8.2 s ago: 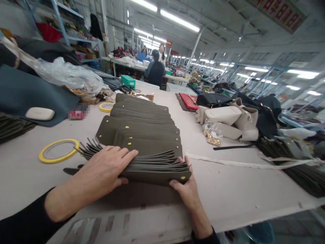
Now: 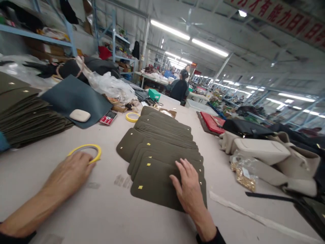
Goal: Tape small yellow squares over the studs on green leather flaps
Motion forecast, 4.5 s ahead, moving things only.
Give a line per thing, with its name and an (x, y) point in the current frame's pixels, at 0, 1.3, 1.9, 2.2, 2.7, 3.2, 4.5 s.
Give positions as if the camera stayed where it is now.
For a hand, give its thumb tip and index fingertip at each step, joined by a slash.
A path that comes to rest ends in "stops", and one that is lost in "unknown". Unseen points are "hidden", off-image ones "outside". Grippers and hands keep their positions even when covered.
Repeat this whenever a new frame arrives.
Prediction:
yellow tape roll: (85, 155) (105, 173) (107, 173) (106, 173) (107, 172) (118, 154) outside
stack of green leather flaps: (168, 178) (160, 191) (160, 191) (155, 199) (155, 202) (155, 200) (160, 219)
left hand: (93, 163)/(89, 165) (112, 180)/(115, 172) (116, 184)/(120, 177) (115, 183)/(118, 173) (116, 179)/(120, 170) (129, 160)/(133, 153) outside
right hand: (176, 174)/(178, 162) (170, 167)/(175, 156) (172, 161)/(178, 155) (167, 167)/(172, 158) (172, 165)/(178, 156) (163, 160)/(168, 156) outside

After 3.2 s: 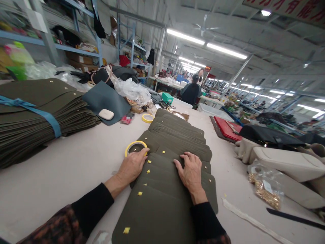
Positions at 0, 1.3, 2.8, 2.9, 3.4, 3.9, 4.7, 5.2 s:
yellow tape roll: (136, 150) outside (186, 232) (186, 232) (184, 232) (185, 232) outside outside
stack of green leather flaps: (167, 198) (173, 213) stops
left hand: (146, 157)/(149, 150) outside/(183, 238) outside outside outside outside outside outside
right hand: (176, 161)/(181, 157) outside outside outside outside outside outside outside

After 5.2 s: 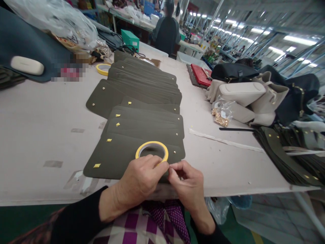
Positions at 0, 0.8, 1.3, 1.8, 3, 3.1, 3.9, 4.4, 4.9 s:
yellow tape roll: (152, 154) (153, 152) (153, 152) (152, 149) (154, 153) (160, 159) (152, 149) (153, 149) (155, 147)
stack of green leather flaps: (140, 142) (140, 142) (140, 142) (133, 147) (135, 150) (135, 150) (135, 150) (135, 152) (138, 152)
left hand: (165, 170)/(163, 173) (162, 167)/(162, 168) (162, 168)/(161, 168) (159, 163)/(164, 163) (166, 170)/(166, 174) (168, 171)/(169, 174) (162, 164)/(162, 164) (162, 164)/(162, 165) (161, 159)/(169, 156)
right hand: (171, 169)/(169, 172) (175, 152)/(174, 156) (179, 154)/(176, 153) (175, 159)/(172, 165) (173, 164)/(172, 167) (178, 159)/(178, 162) (180, 159)/(178, 159) (181, 162)/(177, 162) (180, 162)/(175, 162)

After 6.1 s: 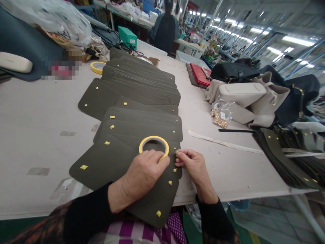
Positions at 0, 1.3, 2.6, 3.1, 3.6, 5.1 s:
yellow tape roll: (154, 149) (151, 149) (148, 150) (153, 145) (157, 141) (151, 145)
left hand: (165, 166)/(165, 168) (160, 163)/(160, 164) (160, 161)/(167, 146) unknown
right hand: (177, 152)/(176, 155) (178, 147)/(179, 140) (171, 161)/(166, 155) unknown

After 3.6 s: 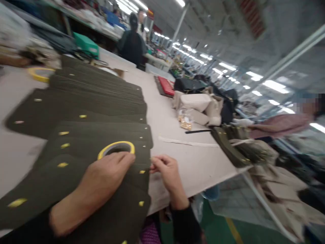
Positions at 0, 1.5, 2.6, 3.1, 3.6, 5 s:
yellow tape roll: (116, 153) (111, 160) (100, 167) (103, 163) (111, 153) (111, 154)
left hand: (123, 167)/(128, 166) (121, 174)/(121, 177) (114, 176)/(123, 156) (115, 176)/(116, 180) (124, 166)/(124, 167) (122, 167)/(123, 168)
right hand: (147, 159)/(147, 161) (143, 172)/(142, 164) (127, 176)/(119, 170) (128, 175)/(121, 177) (144, 155)/(144, 156) (139, 156)/(144, 152)

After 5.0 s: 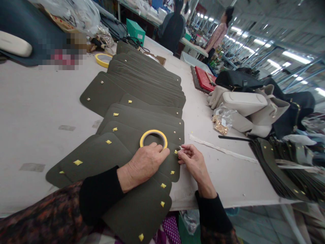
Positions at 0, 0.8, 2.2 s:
left hand: (162, 156)/(163, 157) (162, 155)/(162, 157) (167, 155)/(175, 138)

